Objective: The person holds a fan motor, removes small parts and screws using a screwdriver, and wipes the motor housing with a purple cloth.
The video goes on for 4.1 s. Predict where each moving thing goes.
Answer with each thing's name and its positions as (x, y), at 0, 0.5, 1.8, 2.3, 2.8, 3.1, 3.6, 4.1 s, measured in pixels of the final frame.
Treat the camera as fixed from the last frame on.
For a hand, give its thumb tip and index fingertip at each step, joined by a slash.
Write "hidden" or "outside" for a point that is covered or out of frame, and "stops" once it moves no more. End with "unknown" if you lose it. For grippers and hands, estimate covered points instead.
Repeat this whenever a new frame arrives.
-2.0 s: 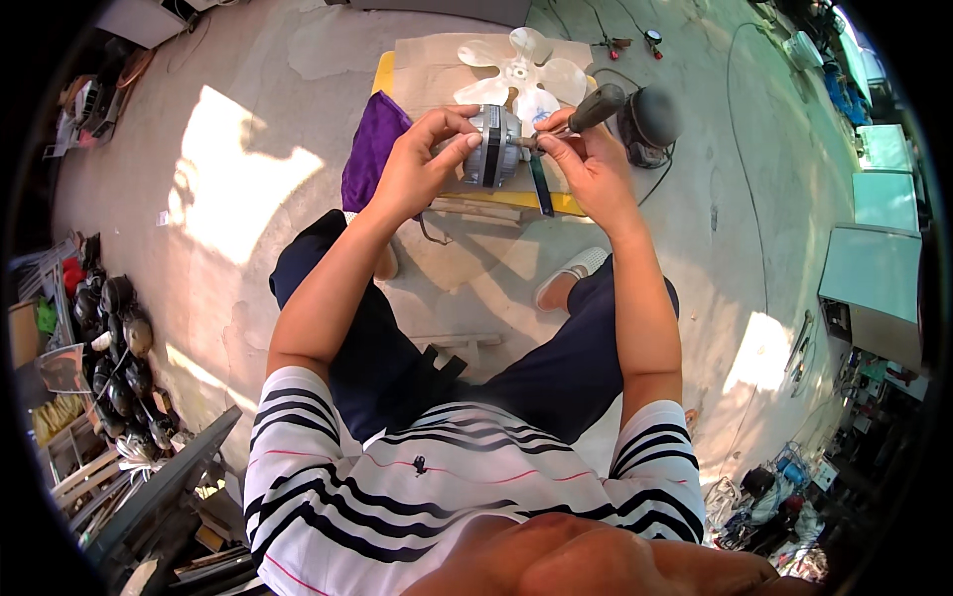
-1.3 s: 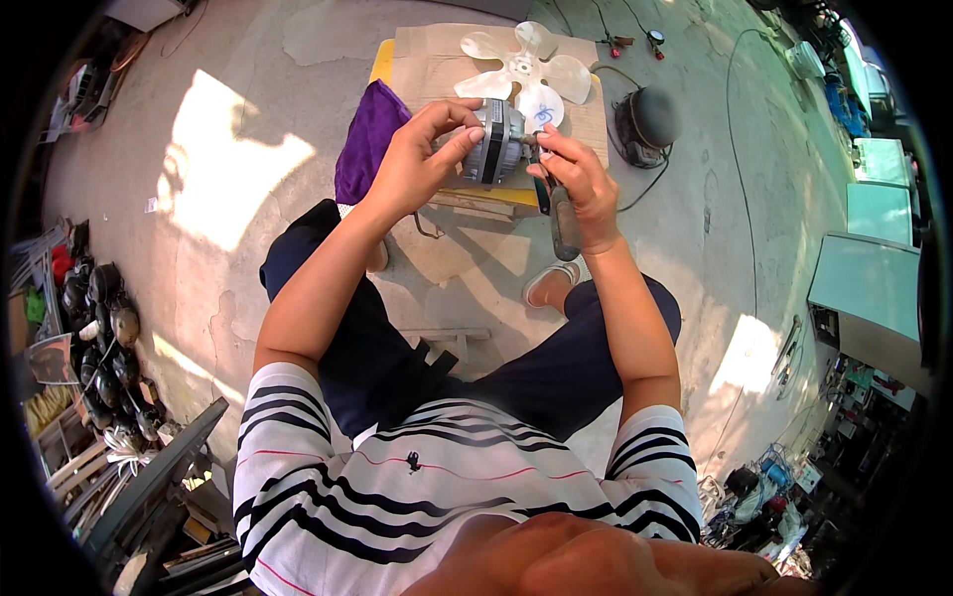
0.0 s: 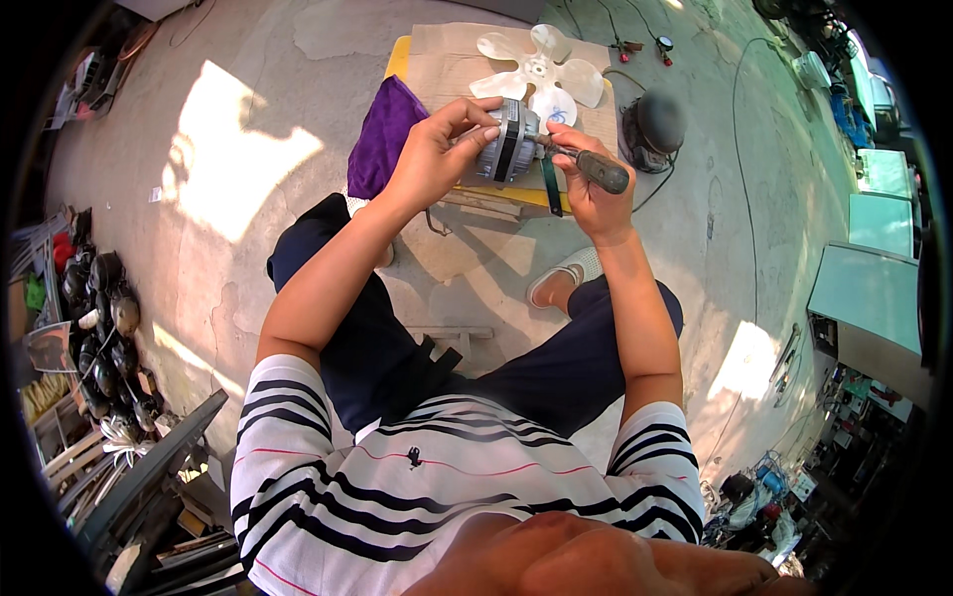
silver fan motor with black cord: (506, 142) (507, 142) (528, 155) (506, 143) (487, 131) (445, 96) (407, 93) (407, 109)
dark-handled screwdriver: (591, 165) (602, 125) hidden hidden hidden hidden hidden hidden
small silver nut: hidden hidden hidden (535, 156) (561, 115) stops
left hand: (492, 131)/(490, 129) (489, 130)/(491, 130) (530, 192)/(521, 160) (520, 177)/(489, 116) (495, 153)/(456, 79) (415, 86)/(416, 61) (359, 87)/(396, 71) (354, 100)/(400, 81)
right hand: (548, 157)/(556, 136) (561, 133)/(556, 128) (571, 123)/(559, 150) (590, 118)/(572, 138) (605, 135)/(600, 138) (581, 144)/(582, 137) (536, 152)/(540, 140) (476, 160)/(472, 147)

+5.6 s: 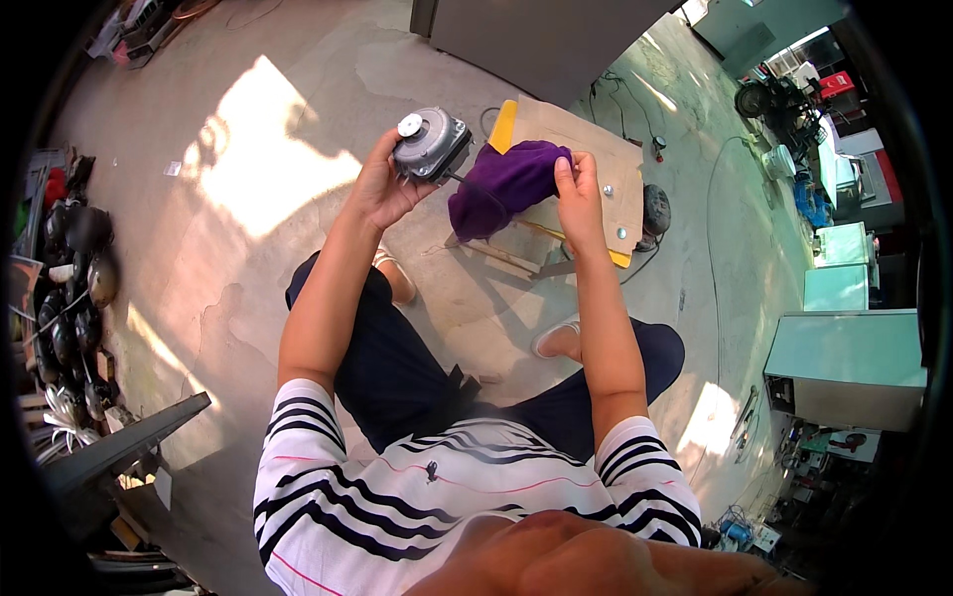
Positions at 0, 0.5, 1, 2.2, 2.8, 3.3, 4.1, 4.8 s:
silver fan motor with black cord: (432, 145) (500, 124) (503, 126) (518, 140) (522, 144) (508, 130) (476, 125) (478, 119)
purple cloth: (503, 186) (510, 176) (508, 205) (553, 183) (568, 184) (533, 194) (504, 192) (505, 204)
left hand: (400, 124)/(433, 127) (473, 104)/(502, 108) (493, 120)/(499, 116) (506, 131)/(505, 124) (490, 125)/(519, 125) (485, 115)/(511, 119) (474, 116)/(463, 119) (485, 122)/(444, 110)
right hand: (556, 157)/(554, 160) (519, 163)/(535, 147) (530, 168)/(538, 159) (573, 121)/(569, 120) (609, 136)/(584, 126) (552, 145)/(558, 130) (526, 168)/(535, 152) (529, 149)/(543, 145)

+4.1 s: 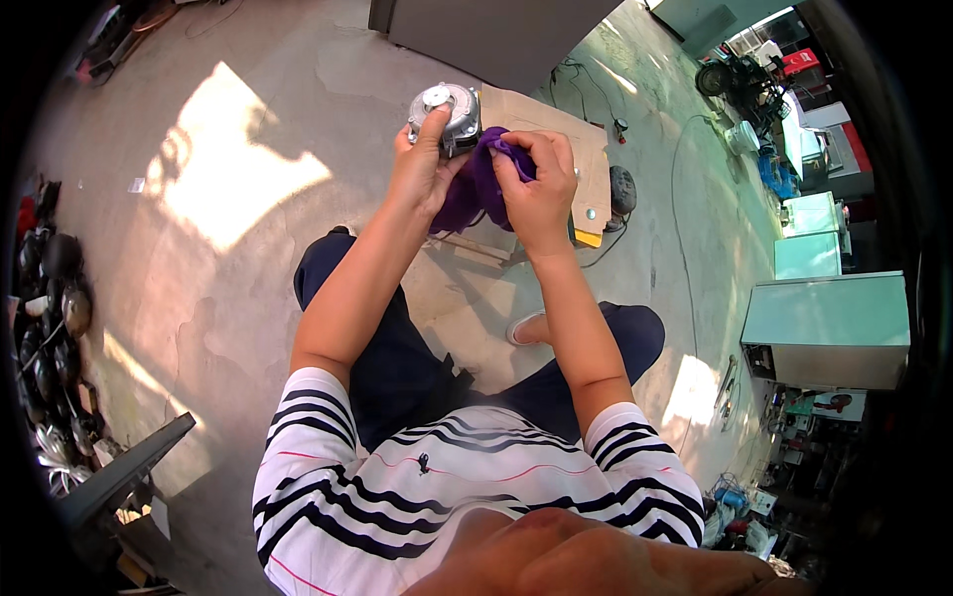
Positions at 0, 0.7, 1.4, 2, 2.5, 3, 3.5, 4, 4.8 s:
silver fan motor with black cord: (445, 118) (449, 111) (450, 118) (378, 96) (287, 100) outside (611, 38) (598, 92) (624, 174)
purple cloth: (479, 182) (479, 193) (464, 199) (473, 224) (529, 303) (686, 310) (660, 226) (612, 281) (588, 265)
left hand: (445, 109)/(432, 113) (456, 114)/(414, 104) (462, 117)/(435, 104) (359, 84)/(364, 84) (260, 102)/(279, 89) outside (618, 24)/(609, 25) (625, 106)/(594, 66) (635, 214)/(602, 146)
right hand: (499, 157)/(508, 141) (500, 139)/(513, 134) (484, 155)/(484, 164) (494, 221)/(468, 223) (562, 270)/(542, 261) (784, 247)/(761, 207) (729, 217)/(711, 191) (659, 243)/(624, 226) (543, 251)/(555, 219)

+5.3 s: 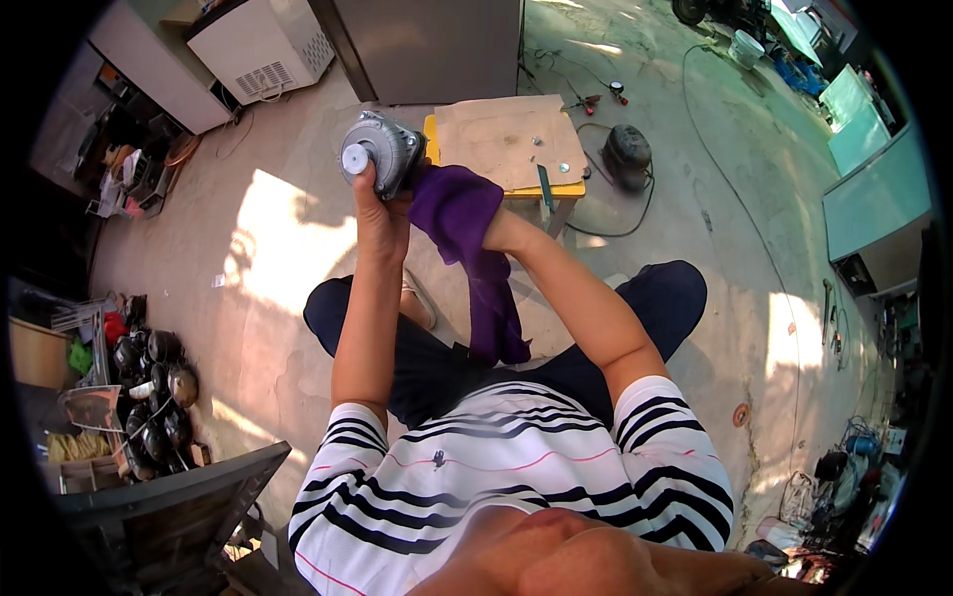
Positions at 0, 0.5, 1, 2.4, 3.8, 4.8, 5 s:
silver fan motor with black cord: (381, 155) (313, 163) (228, 226) (464, 147) stops
purple cloth: (462, 223) (503, 259) (555, 272) (576, 282) (536, 284) (580, 267) (523, 268)
left hand: (355, 161)/(390, 138) (289, 158)/(314, 154) (210, 222)/(231, 216) (482, 157)/(438, 150) (507, 272)/(507, 263) (519, 270)/(518, 258) (500, 255)/(505, 248)
right hand: (429, 235)/(418, 214) (482, 276)/(470, 259) (536, 283)/(527, 265) (545, 271)/(546, 258) (494, 275)/(497, 257) (559, 261)/(561, 220) (566, 312)/(573, 272)

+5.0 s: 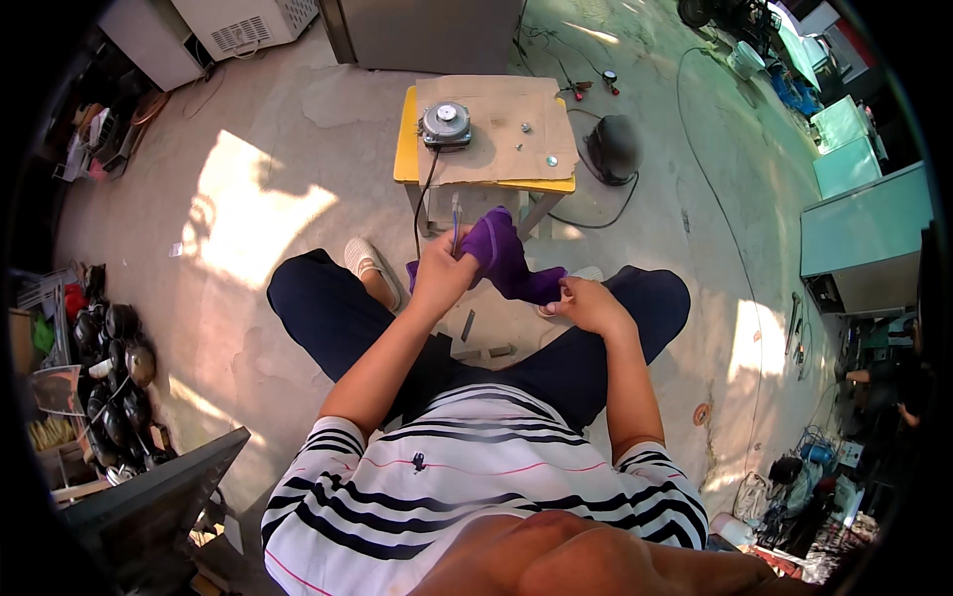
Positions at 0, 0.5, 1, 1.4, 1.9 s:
purple cloth: (500, 256) (547, 217) (618, 122) (538, 124) (532, 126)
left hand: (483, 247)/(488, 239) (480, 228)/(471, 206) (512, 195)/(513, 173) (497, 191)/(505, 181) (486, 191)/(490, 187)
right hand: (545, 309)/(554, 266) (581, 225)/(574, 188) (604, 93)/(624, 77) (518, 111)/(533, 83) (589, 105)/(590, 106)

